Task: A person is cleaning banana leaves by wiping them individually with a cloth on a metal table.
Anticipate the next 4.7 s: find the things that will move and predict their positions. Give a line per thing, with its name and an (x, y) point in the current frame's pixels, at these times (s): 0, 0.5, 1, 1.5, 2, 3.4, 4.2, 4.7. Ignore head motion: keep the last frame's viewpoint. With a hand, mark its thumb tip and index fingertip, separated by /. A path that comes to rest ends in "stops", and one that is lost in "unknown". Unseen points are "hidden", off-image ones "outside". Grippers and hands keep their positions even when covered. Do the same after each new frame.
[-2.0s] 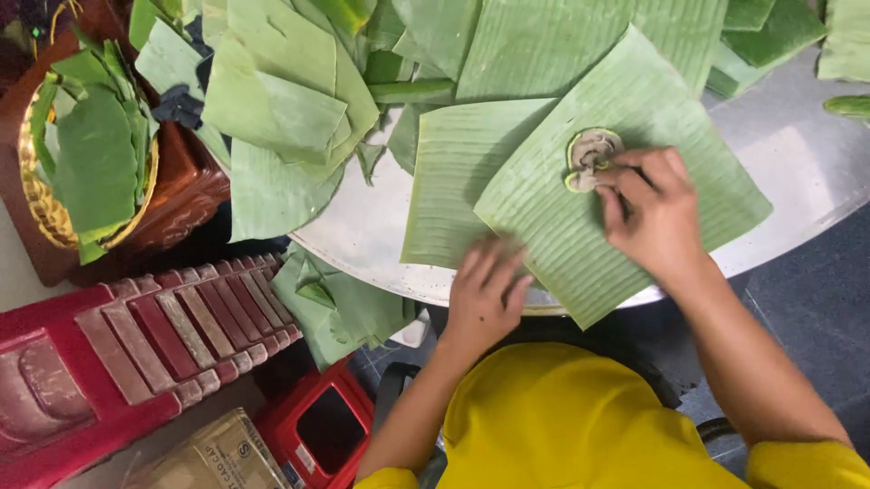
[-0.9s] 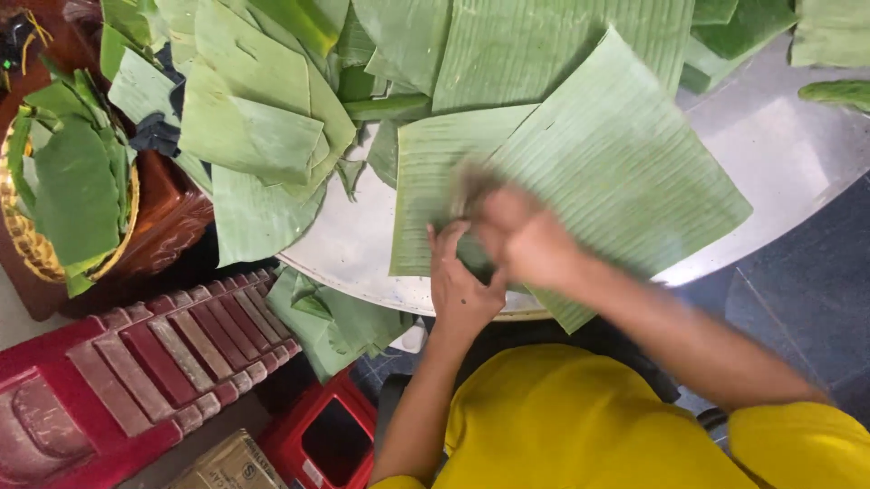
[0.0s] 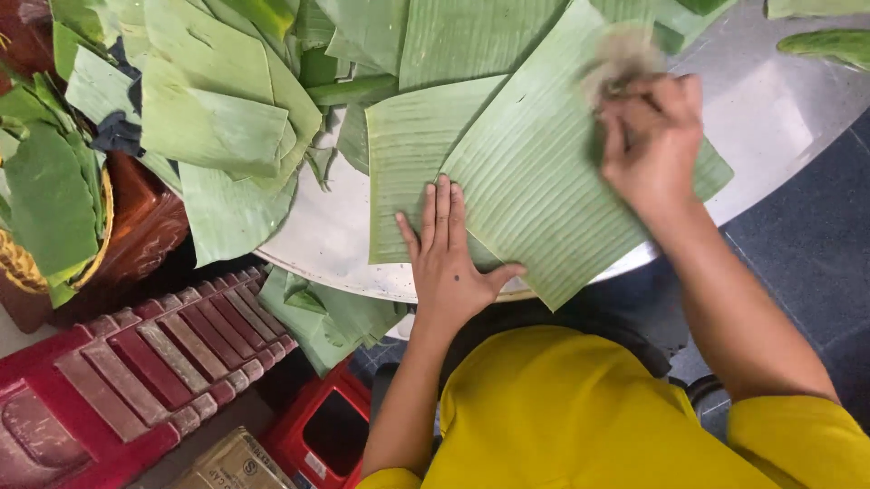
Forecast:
crumpled grey cloth: (623, 65) (522, 215) (617, 172) (644, 187) (575, 223) (572, 16) (582, 247) (788, 112)
square banana leaf piece: (582, 156) (581, 158) (574, 159) (574, 159) (571, 159) (567, 162) (559, 140) (566, 189)
left hand: (528, 275)/(456, 190) (529, 282)/(487, 192) (512, 240)/(520, 192) (526, 237)/(535, 191) (522, 236)/(530, 191) (477, 231)/(471, 230) (466, 240)/(476, 228) (529, 288)/(536, 281)
right hand: (584, 149)/(588, 142) (554, 231)/(548, 226) (617, 218)/(614, 215) (597, 259)/(602, 263) (590, 254)/(579, 252) (551, 78)/(554, 82) (587, 272)/(568, 261) (759, 149)/(773, 135)

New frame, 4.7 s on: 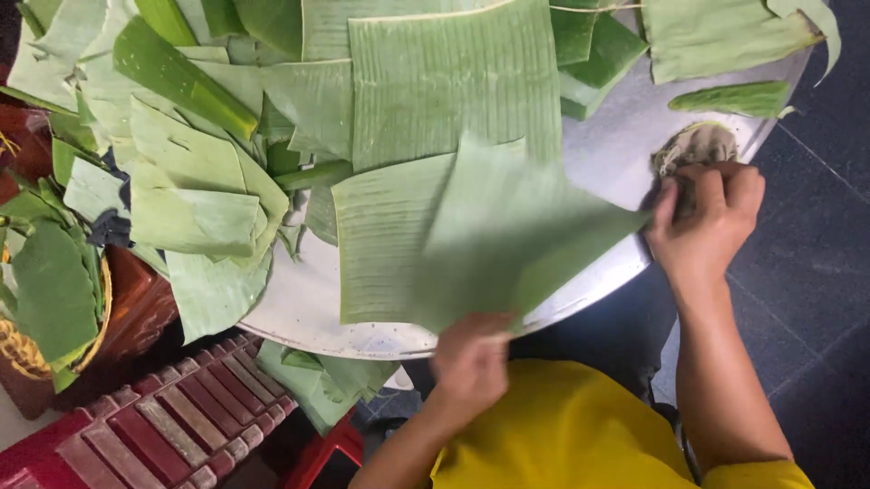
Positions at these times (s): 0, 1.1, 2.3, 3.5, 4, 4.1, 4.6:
crumpled grey cloth: (695, 152) (521, 230) (401, 109) (533, 163) (619, 124) (618, 145) (628, 138)
square banana leaf piece: (510, 238) (487, 187) (497, 201) (500, 193) (284, 293) (214, 351) (264, 357)
left hand: (486, 332)/(493, 325) (480, 313)/(482, 300) (450, 315)/(455, 299) (436, 269)/(374, 237) (210, 377)/(180, 378) (160, 452)/(125, 461) (260, 403)/(221, 414)
right hand: (677, 185)/(687, 172) (555, 257)/(558, 261) (429, 150)/(422, 174) (576, 204)/(566, 195) (633, 169)/(624, 147) (636, 163)/(639, 149) (644, 171)/(642, 178)

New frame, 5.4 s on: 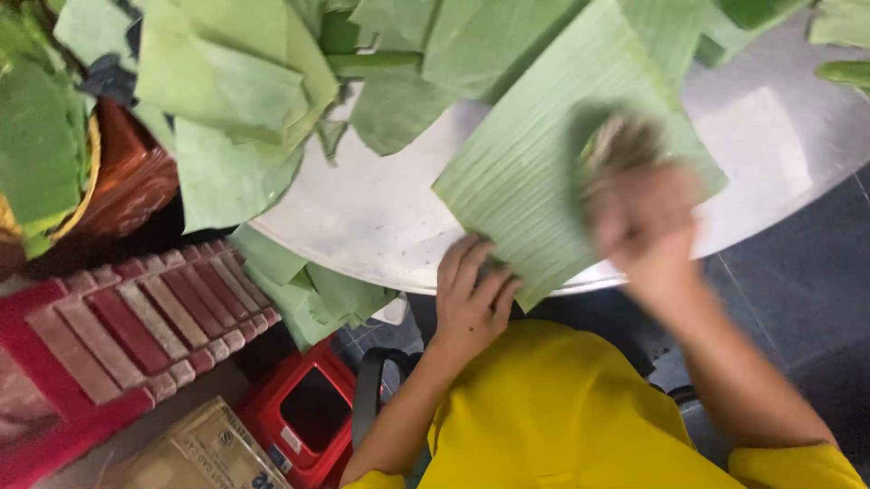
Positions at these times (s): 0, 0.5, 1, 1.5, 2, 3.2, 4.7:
crumpled grey cloth: (621, 149) (574, 210) (509, 254) (576, 120) (539, 91) (439, 204) (506, 265)
square banana leaf piece: (574, 152) (598, 149) (596, 153) (579, 166) (562, 180) (576, 156) (568, 143)
left hand: (515, 275)/(510, 268) (523, 279)/(508, 239) (526, 292)/(500, 236) (508, 279)/(501, 252) (500, 286)/(501, 280) (490, 268)/(463, 248) (453, 147)/(447, 165)
right hand: (604, 208)/(601, 197) (586, 256)/(577, 245) (543, 285)/(533, 276) (566, 168)/(554, 160) (533, 172)/(535, 177) (459, 231)/(464, 237) (533, 297)/(536, 304)

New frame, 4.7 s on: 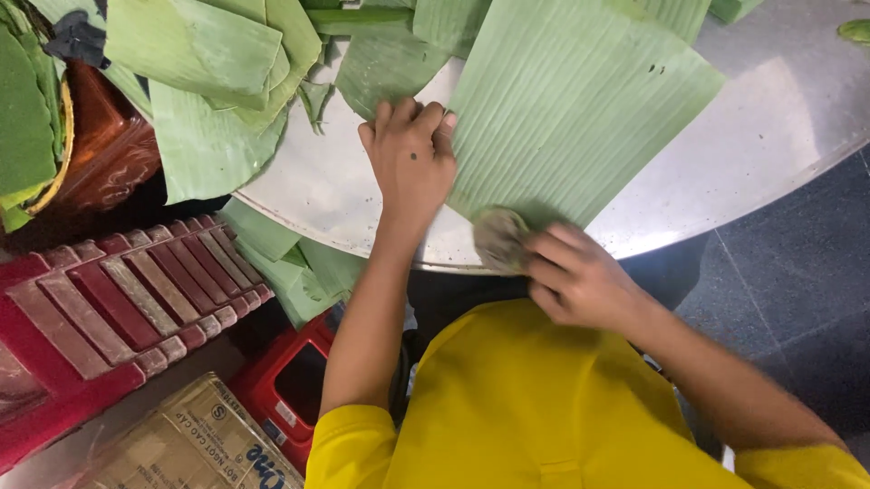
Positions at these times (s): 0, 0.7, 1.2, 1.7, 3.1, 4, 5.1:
crumpled grey cloth: (503, 240) (788, 121) (794, 118) (835, 113) (534, 211) (655, 148) (467, 78)
square banana leaf piece: (571, 109) (581, 134) (541, 145) (569, 167) (606, 107) (584, 112) (585, 104)
left hand: (448, 115)/(442, 135) (609, 274)/(576, 225) (494, 281)/(487, 289) (475, 263)/(452, 247) (484, 175)/(461, 134) (542, 238)/(502, 199) (480, 209)/(465, 209)
right hand: (530, 273)/(533, 281) (819, 140)/(822, 110) (811, 132)/(814, 98) (851, 138)/(856, 114) (538, 250)/(528, 247) (613, 201)/(614, 204) (474, 125)/(480, 130)

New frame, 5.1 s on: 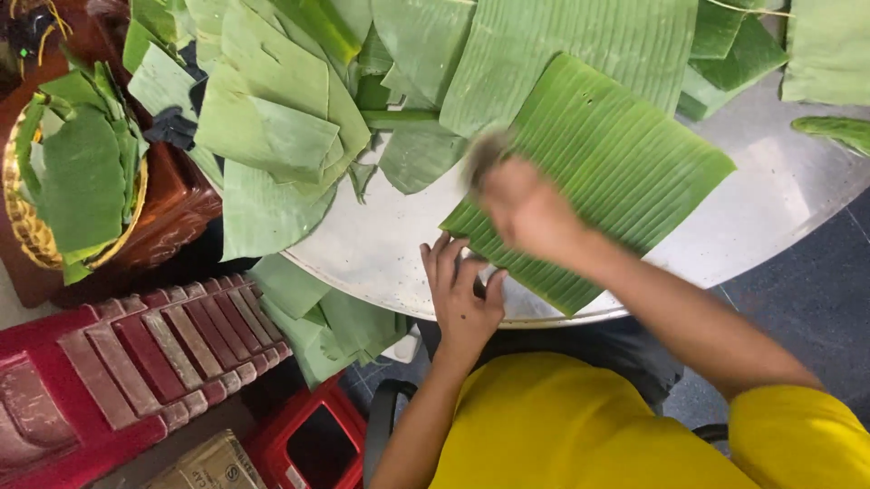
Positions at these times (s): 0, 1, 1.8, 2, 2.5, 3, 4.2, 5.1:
crumpled grey cloth: (489, 159) (606, 220) (638, 246) (656, 261) (645, 213) (660, 192) (493, 258) (500, 160)
square banana leaf piece: (587, 179) (403, 306) (291, 289) stops
darker banana leaf piece with ragged edge: hidden hidden (499, 153) (496, 369) (497, 222) (542, 208) (559, 214) (559, 243)
left hand: (499, 266)/(487, 265) (318, 350)/(295, 330) (301, 322)/(247, 311) (441, 339)/(385, 297) (448, 280)/(415, 260) (531, 328)/(526, 317) (535, 336)/(544, 330) (496, 293)/(486, 276)
right hand: (493, 195)/(499, 199) (652, 227)/(638, 220) (604, 260)/(565, 268) (586, 350)/(551, 360) (667, 219)/(660, 208) (661, 220)/(657, 231) (499, 252)/(502, 256) (506, 179)/(507, 186)

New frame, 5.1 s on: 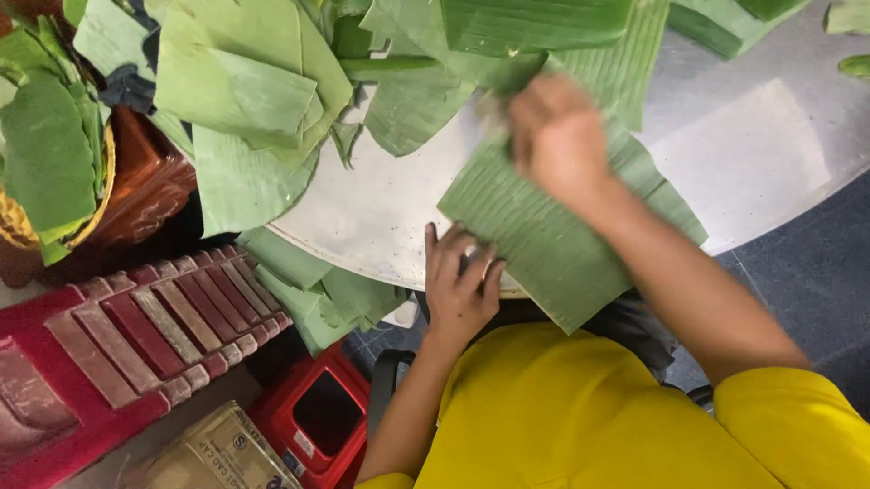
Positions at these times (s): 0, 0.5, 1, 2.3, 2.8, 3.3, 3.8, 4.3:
crumpled grey cloth: (506, 111) (478, 165) (564, 231) (537, 211) (495, 238) (493, 134) (413, 188) (401, 166)
darker banana leaf piece with ragged edge: (571, 204) (572, 192) (587, 175) (523, 156) (516, 154) (516, 157) stops
left hand: (503, 260)/(491, 243) (490, 249)/(450, 211) (499, 271)/(507, 250) (522, 287)/(527, 274) (513, 281)/(521, 270) (481, 263)/(477, 238) (467, 252)/(470, 245) (422, 231)/(394, 195)
right hand: (511, 134)/(513, 141) (477, 184)/(483, 188) (563, 250)/(574, 260) (589, 235)/(587, 244) (511, 240)/(511, 242) (504, 169)/(499, 169) (450, 162)/(421, 174) (422, 177)/(428, 181)

